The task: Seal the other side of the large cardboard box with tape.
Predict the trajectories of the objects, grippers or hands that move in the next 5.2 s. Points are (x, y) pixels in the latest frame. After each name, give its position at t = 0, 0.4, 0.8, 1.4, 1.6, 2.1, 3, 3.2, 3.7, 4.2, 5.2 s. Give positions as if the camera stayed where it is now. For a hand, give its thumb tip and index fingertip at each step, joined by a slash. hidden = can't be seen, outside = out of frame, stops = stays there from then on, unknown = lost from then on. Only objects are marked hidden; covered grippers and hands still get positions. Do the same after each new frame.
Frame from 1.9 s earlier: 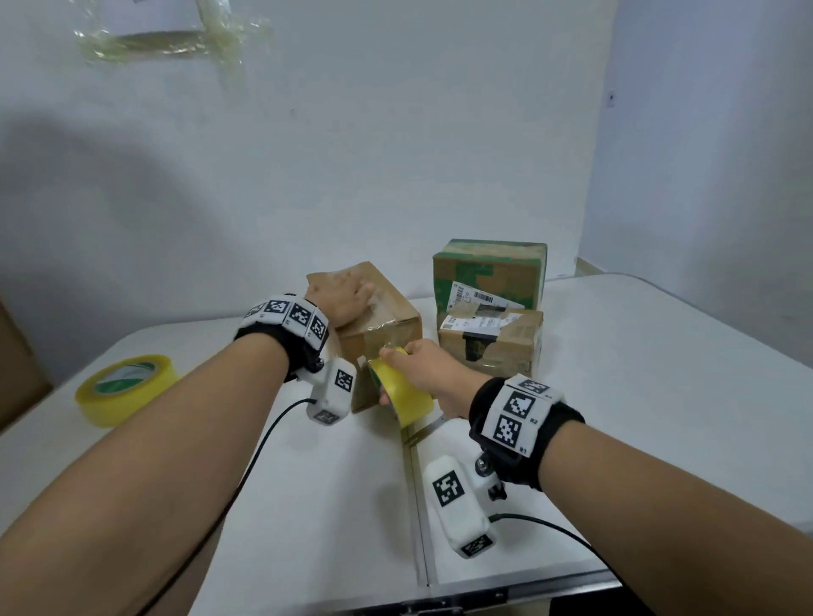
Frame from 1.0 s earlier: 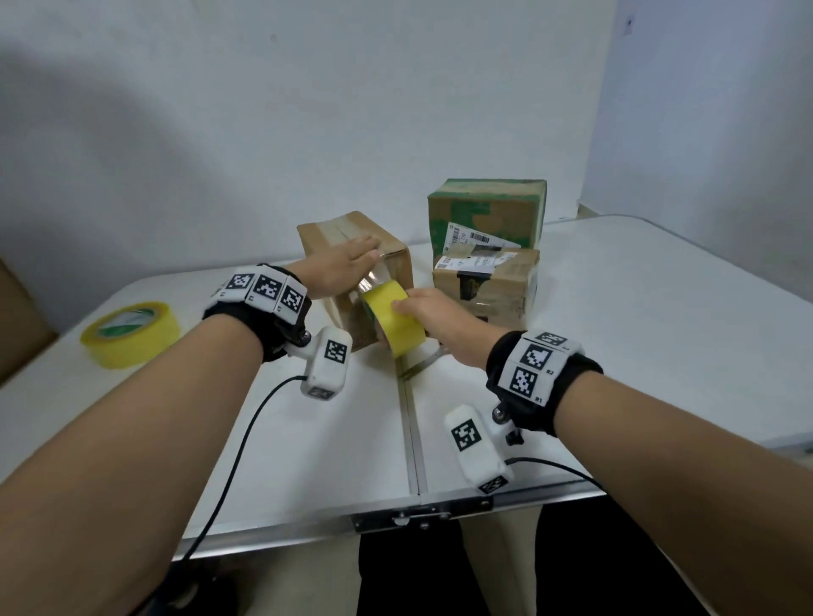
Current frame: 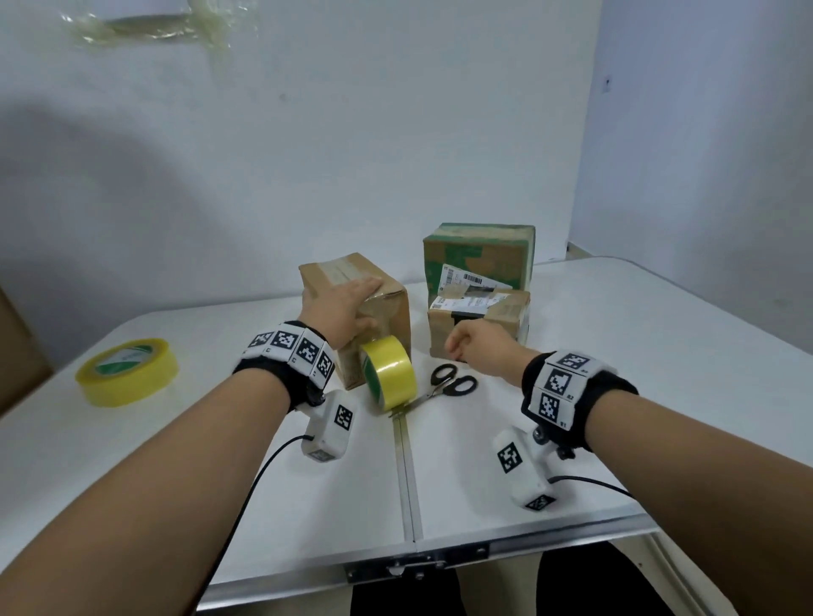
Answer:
yellow tape roll: (387, 372) (387, 372) (387, 372) (387, 372) (387, 372) (387, 372) (365, 378) (362, 386) (364, 394) stops
black-handled scissors: (436, 389) (445, 388) (470, 371) (464, 338) (449, 310) (364, 249) (362, 292) (363, 293) (362, 290) (364, 285) (434, 342)
left hand: (376, 320)/(378, 276) (376, 323)/(378, 276) (375, 322)/(376, 274) (365, 314)/(374, 278) (367, 316)/(375, 280) (367, 320)/(365, 289) (365, 342)/(351, 342) (366, 343)/(356, 348) (368, 351)/(369, 362) (367, 348)/(353, 352) (365, 349)/(369, 353)
right hand: (467, 348)/(447, 354) (464, 382)/(449, 373) (481, 371)/(483, 377) (472, 338)/(459, 341) (457, 315)/(446, 317) (372, 279)/(375, 258) (374, 322)/(372, 287) (376, 321)/(372, 288) (369, 320)/(372, 288) (372, 313)/(373, 285) (438, 348)/(459, 355)

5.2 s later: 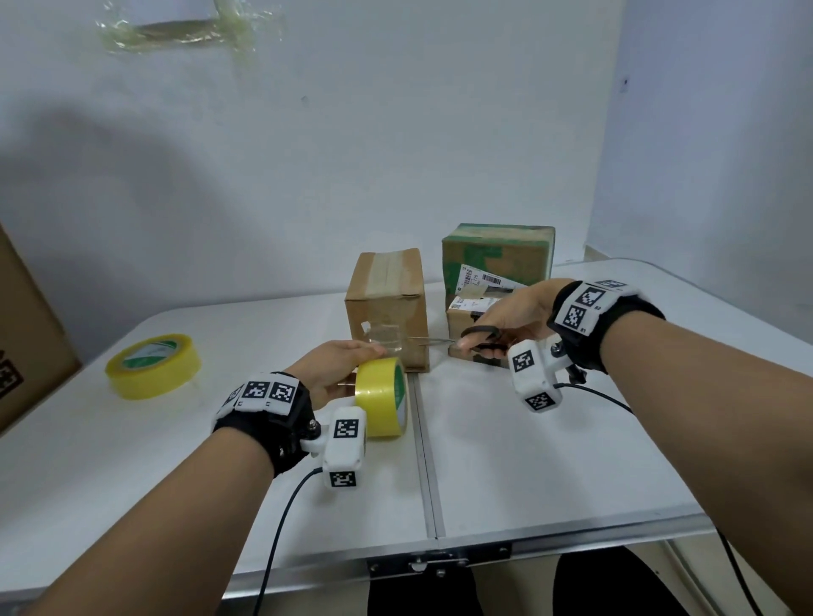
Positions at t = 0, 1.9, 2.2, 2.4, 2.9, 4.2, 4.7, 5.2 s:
yellow tape roll: (381, 396) (309, 378) (314, 356) (317, 357) (313, 371) stops
black-handled scissors: (457, 343) (445, 373) (445, 379) stops
left hand: (385, 349)/(389, 353) (322, 349)/(322, 322) (310, 324)/(326, 327) (318, 325)/(331, 327) (316, 341)/(333, 343) (349, 303)/(376, 283) (376, 317)/(380, 282) (381, 337)/(377, 295)
right hand: (458, 349)/(480, 356) (457, 381)/(450, 378) (462, 384)/(459, 379) (463, 379)/(462, 373) (441, 311)/(429, 315) (387, 330)/(366, 319) (439, 354)/(425, 363) (389, 321)/(400, 267)

